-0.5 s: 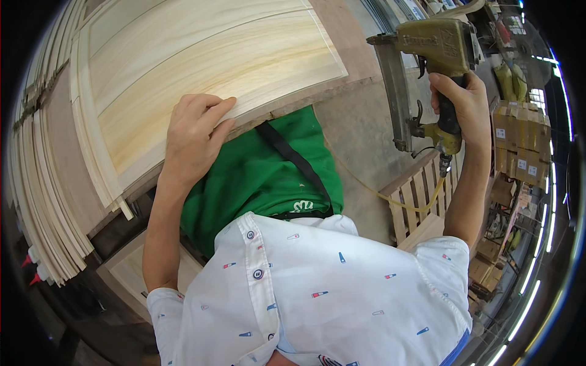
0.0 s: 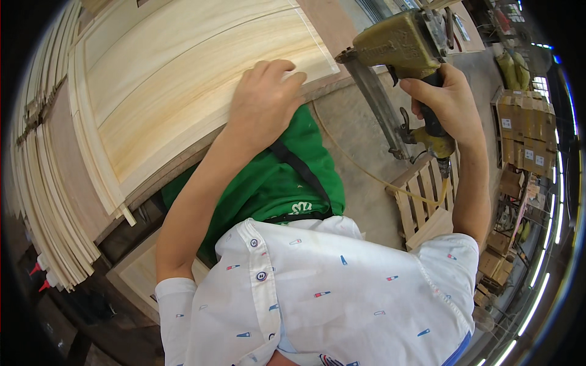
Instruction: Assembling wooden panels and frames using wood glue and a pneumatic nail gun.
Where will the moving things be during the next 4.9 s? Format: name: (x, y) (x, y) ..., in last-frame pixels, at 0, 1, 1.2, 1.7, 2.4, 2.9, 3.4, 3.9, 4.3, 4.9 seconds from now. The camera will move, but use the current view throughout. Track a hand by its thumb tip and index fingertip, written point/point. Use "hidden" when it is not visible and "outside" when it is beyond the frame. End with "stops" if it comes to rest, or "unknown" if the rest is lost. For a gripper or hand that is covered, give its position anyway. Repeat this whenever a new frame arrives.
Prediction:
olive-green pneumatic nail gun: (403, 73) (396, 72) (405, 71) (302, 66) (160, 131) (145, 146) (255, 82) (383, 42) (407, 32) (400, 37)
left hand: (294, 99)/(298, 77) (302, 85)/(307, 77) (295, 92)/(298, 80) (135, 200)/(123, 182) (133, 190)/(126, 179) (135, 187)/(128, 177) (135, 193)/(126, 179) (131, 197)/(122, 181) (126, 215)/(118, 198) (100, 200)/(94, 186)
right hand: (405, 82)/(412, 82) (396, 83)/(404, 85) (404, 79)/(411, 80) (289, 89)/(301, 77) (143, 180)/(152, 155) (135, 184)/(134, 160) (236, 129)/(251, 108) (382, 55)/(389, 51) (410, 19)/(410, 28) (405, 28)/(406, 34)

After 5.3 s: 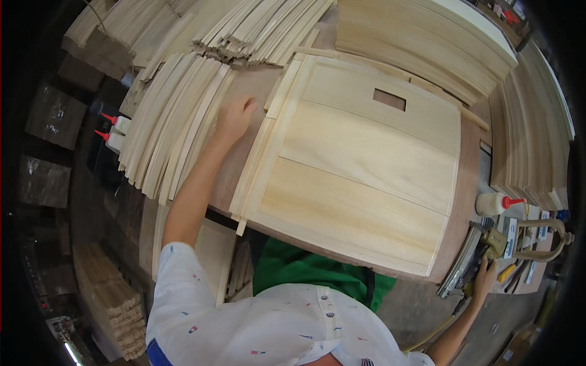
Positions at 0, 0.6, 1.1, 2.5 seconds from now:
long pale wooden strip: hidden hidden (246, 13) (457, 196)
left hand: (253, 103)/(252, 98) (241, 38)/(237, 34) (235, 43)/(234, 42) (420, 239)/(424, 229)
right hand: (485, 257)/(490, 257) (483, 265)/(491, 264) (482, 262)/(489, 261) (440, 237)/(457, 226)

